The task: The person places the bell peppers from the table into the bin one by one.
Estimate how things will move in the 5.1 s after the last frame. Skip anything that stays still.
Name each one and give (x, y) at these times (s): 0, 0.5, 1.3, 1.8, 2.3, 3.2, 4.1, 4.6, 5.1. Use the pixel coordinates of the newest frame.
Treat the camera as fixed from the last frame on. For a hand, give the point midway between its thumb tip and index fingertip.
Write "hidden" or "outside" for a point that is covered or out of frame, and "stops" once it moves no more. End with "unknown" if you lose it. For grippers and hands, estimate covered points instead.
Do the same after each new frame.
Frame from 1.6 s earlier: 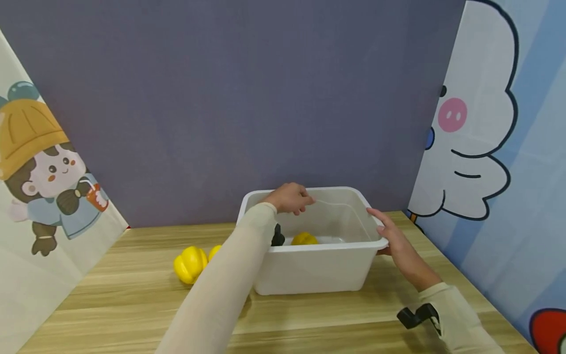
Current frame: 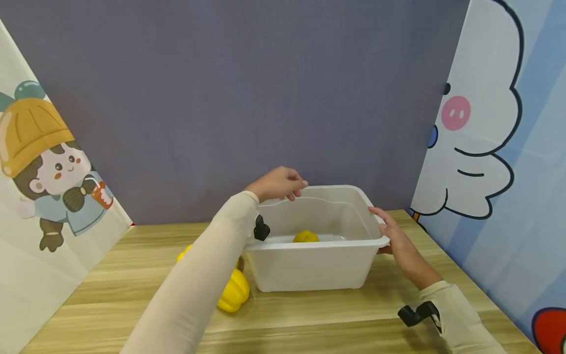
left hand: (308, 187) (296, 188) (284, 192) (268, 200) (258, 203) (231, 210) (220, 218) (205, 222) (199, 222)

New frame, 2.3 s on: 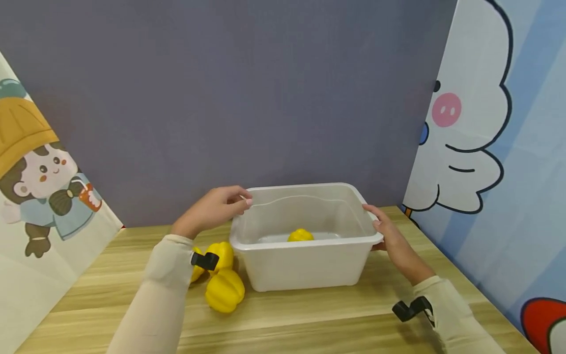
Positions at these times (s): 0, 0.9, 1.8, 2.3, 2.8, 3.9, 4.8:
left hand: (253, 202) (226, 211) (214, 219) (199, 223) (192, 223) (187, 236) (185, 247)

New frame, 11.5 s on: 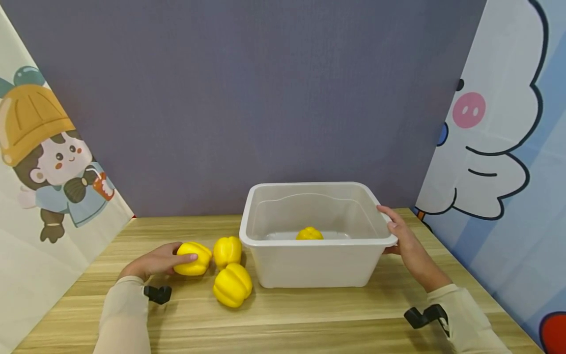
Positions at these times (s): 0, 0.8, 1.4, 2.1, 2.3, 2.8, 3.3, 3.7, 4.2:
left hand: (194, 257) (195, 250) (195, 245) (194, 241) (194, 241) (194, 234) stops

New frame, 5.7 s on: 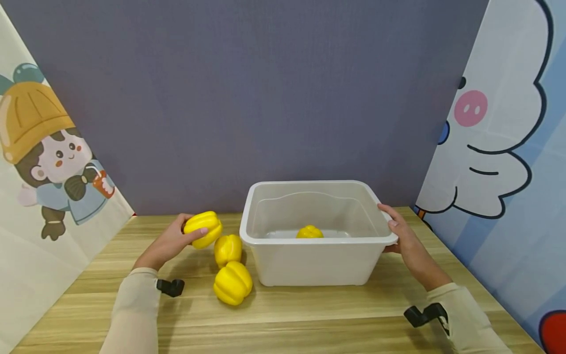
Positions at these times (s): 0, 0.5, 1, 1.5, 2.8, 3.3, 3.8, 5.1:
left hand: (201, 226) (204, 225) (208, 224) (208, 221) (210, 215) (210, 214) (212, 211) (219, 202)

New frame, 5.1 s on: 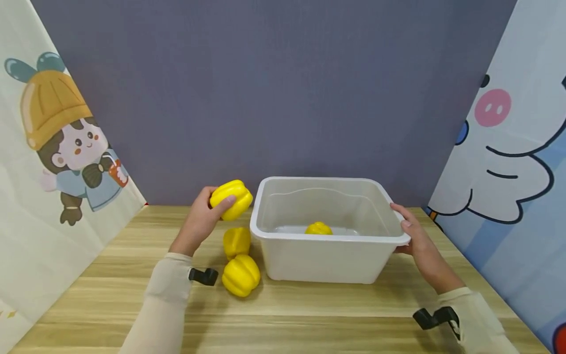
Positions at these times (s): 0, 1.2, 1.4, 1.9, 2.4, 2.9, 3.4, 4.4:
yellow bell pepper: (231, 200) (231, 200) (231, 200) (231, 200) (231, 200) (231, 200) (231, 200) (287, 185)
left hand: (229, 195) (250, 185) (252, 180) (260, 182) (270, 183) (275, 180) (282, 179) (295, 180)

